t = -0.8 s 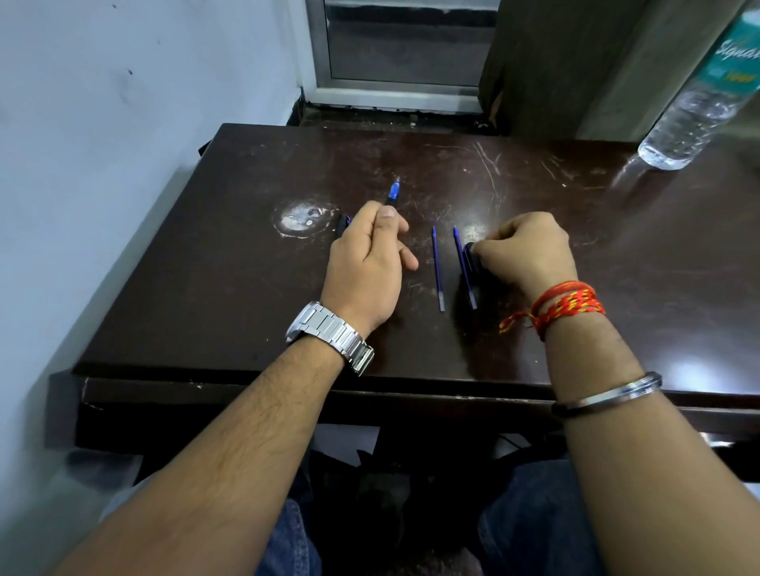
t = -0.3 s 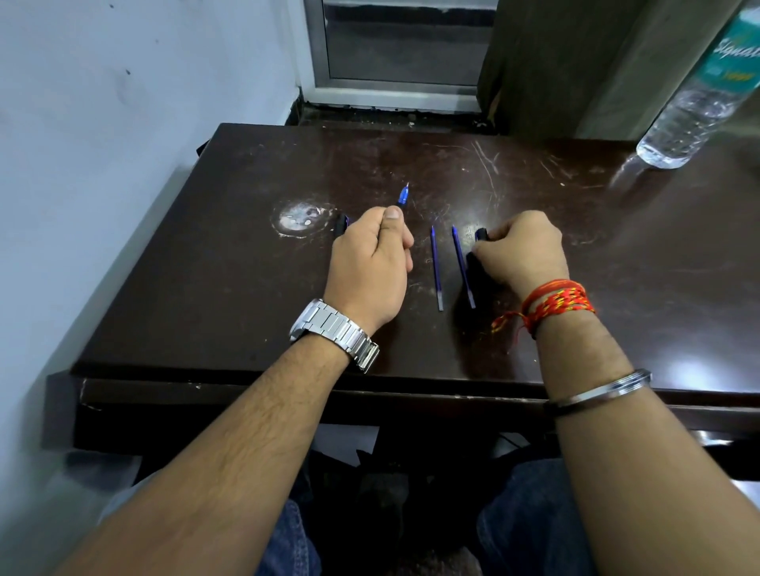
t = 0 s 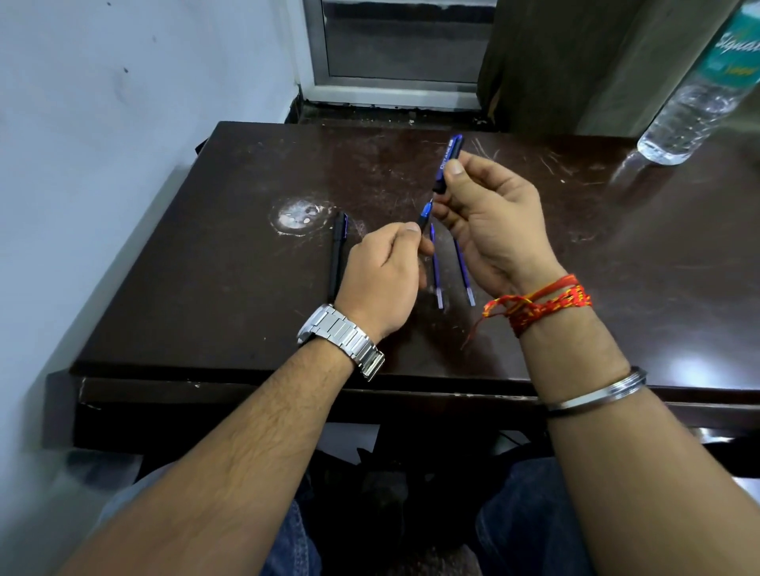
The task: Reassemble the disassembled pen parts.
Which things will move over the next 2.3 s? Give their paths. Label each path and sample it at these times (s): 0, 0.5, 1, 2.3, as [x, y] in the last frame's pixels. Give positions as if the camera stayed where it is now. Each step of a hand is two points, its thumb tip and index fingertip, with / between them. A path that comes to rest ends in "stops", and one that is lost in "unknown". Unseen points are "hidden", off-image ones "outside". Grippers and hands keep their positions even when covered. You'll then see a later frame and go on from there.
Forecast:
black pen body with blue tip: [423, 221] [422, 221] [396, 232] [323, 252]
blue and black pen cap: [448, 163] [439, 166] [405, 196] [327, 228]
left hand: [412, 221]/[432, 257] [408, 223]/[432, 257] [400, 202]/[411, 231] [320, 241]/[319, 240]
right hand: [446, 169]/[443, 162] [438, 174]/[433, 167] [401, 216]/[399, 168] [442, 225]/[439, 223]

